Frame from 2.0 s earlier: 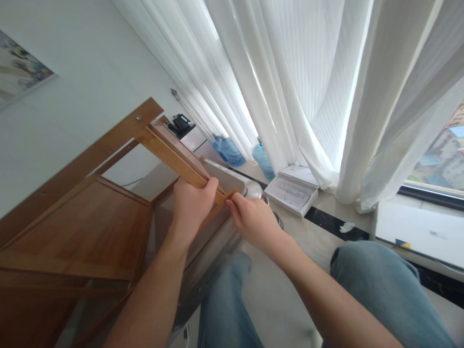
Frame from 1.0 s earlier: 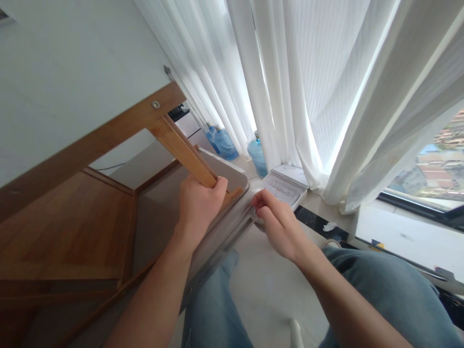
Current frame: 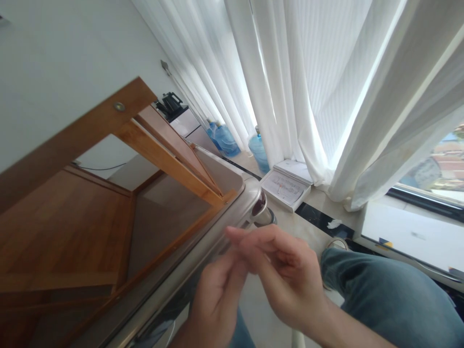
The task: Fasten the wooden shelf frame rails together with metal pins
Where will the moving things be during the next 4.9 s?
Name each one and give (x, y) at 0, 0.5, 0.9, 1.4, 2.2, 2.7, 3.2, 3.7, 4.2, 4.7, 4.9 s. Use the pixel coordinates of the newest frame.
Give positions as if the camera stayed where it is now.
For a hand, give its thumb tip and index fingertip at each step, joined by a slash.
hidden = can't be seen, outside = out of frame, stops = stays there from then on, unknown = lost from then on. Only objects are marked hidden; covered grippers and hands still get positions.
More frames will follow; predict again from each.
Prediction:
wooden shelf frame: (91, 213) (91, 213) (102, 201) (106, 200) (97, 204) (107, 197) (113, 192) (111, 191) stops
small metal hex key: (255, 216) (239, 227) (238, 207) (237, 208) (231, 206) stops
left hand: (249, 260)/(263, 260) (219, 233)/(210, 233) (221, 197)/(213, 187) stops
right hand: (246, 251)/(239, 249) (250, 234)/(248, 241) (251, 214)/(244, 217) (249, 214)/(242, 217) (237, 220)/(230, 218) (241, 227)/(232, 215) (239, 213)/(235, 209) (245, 221)/(237, 210) (241, 222)/(238, 210) (235, 225)/(230, 218) (236, 224)/(233, 216)

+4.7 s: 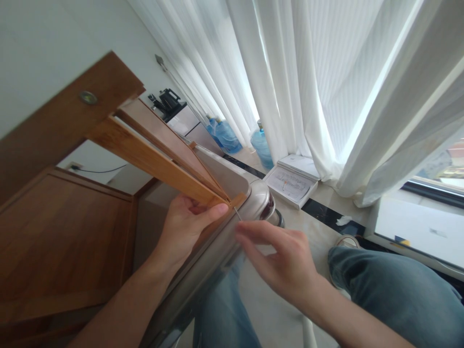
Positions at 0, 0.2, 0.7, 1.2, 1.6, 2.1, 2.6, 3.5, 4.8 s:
small metal hex key: (239, 216) (239, 214) (240, 214) (252, 215) (243, 209) hidden hidden hidden hidden
left hand: (228, 204)/(217, 189) (229, 204)/(218, 189) (225, 204)/(213, 190) (181, 228)/(180, 239) (217, 219)/(210, 222) (224, 219)/(207, 235) (224, 223)/(218, 232) (221, 205)/(214, 201) (213, 217)/(211, 210)
right hand: (244, 238)/(238, 231) (246, 238)/(241, 228) (249, 229)/(243, 231) (258, 213)/(253, 219) (243, 217)/(242, 212) (246, 208)/(244, 194) (242, 212)/(238, 197) (245, 216)/(239, 202) (247, 214)/(240, 199)

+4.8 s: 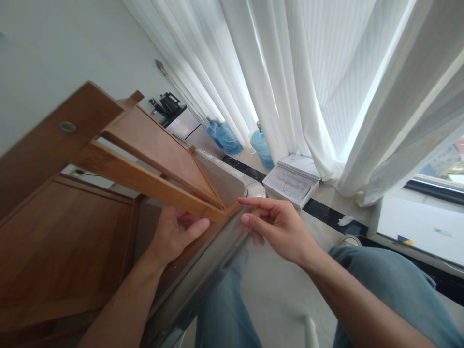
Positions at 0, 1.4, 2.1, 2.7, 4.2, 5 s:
wooden shelf frame: (87, 220) (78, 230) (64, 237) (64, 238) (64, 240) (65, 236)
small metal hex key: hidden (259, 203) (241, 211) (238, 214) (234, 214) (235, 216)
left hand: (209, 220)/(207, 212) (217, 220)/(214, 226) stops
right hand: (240, 216)/(235, 202) (259, 222)/(251, 224) (250, 220)/(245, 218) (249, 224)/(239, 221) (245, 228)/(240, 218) (243, 227)/(238, 230)

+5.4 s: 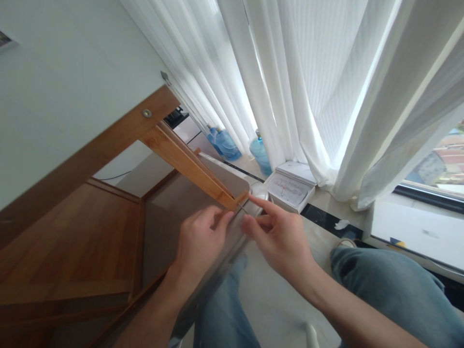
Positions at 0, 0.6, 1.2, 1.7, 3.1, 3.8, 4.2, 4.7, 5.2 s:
wooden shelf frame: (102, 219) (103, 219) (103, 221) (102, 220) (102, 220) (103, 231) stops
small metal hex key: (244, 211) (240, 208) (242, 211) (243, 209) (243, 213) (250, 203) (275, 203) (265, 200) (257, 216)
left hand: (229, 212)/(225, 219) (227, 212)/(224, 219) (226, 212)/(223, 218) (227, 212)/(224, 218) (226, 212)/(222, 217) (220, 212)/(219, 212) (217, 236)/(221, 244) (241, 267)/(243, 268) (236, 268)/(241, 263)
right hand: (247, 219)/(241, 210) (245, 228)/(239, 215) (247, 221)/(248, 220) (247, 216)/(244, 210) (248, 214)/(249, 214) (251, 212)/(253, 213) (264, 212)/(270, 213) (237, 207)/(241, 209) (239, 221)/(245, 224)

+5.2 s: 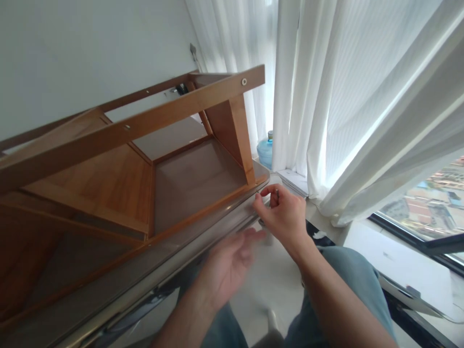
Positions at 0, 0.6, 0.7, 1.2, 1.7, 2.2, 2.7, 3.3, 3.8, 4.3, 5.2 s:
wooden shelf frame: (116, 184) (116, 184) (116, 184) (116, 184) (123, 165) stops
small metal hex key: (276, 196) (284, 200) (286, 200) (292, 203) hidden hidden hidden hidden hidden hidden (274, 193)
left hand: (246, 235)/(251, 231) (250, 228)/(260, 221) (252, 228)/(262, 221) (239, 213)/(231, 218) (254, 185)/(244, 181) (256, 181)/(249, 171) (254, 182)/(248, 171) (255, 180)/(248, 173) stops
right hand: (259, 197)/(264, 201) (258, 245)/(258, 244) (258, 241)/(259, 241) (268, 197)/(268, 201) (259, 186)/(257, 191) (259, 187)/(258, 193) (256, 186)/(258, 192) (255, 186)/(259, 192) (260, 193)/(261, 190) (262, 190)/(260, 191) (284, 199)/(272, 196)

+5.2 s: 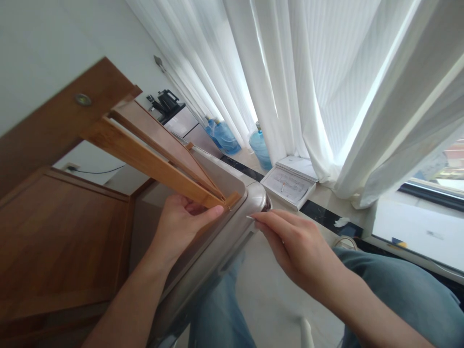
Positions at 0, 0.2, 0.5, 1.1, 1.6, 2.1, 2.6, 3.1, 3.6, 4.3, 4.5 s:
small metal hex key: (251, 217) (249, 220) (247, 220) (239, 217) stops
right hand: (264, 225)/(250, 222) (265, 222)/(249, 221) (257, 226)/(248, 226) (253, 228)/(246, 229) (252, 227)/(248, 227) (251, 233)/(243, 226) (253, 229)/(242, 223) (242, 240)/(233, 231) (241, 241)/(236, 230) (251, 231)/(242, 225) (250, 231)/(243, 227)

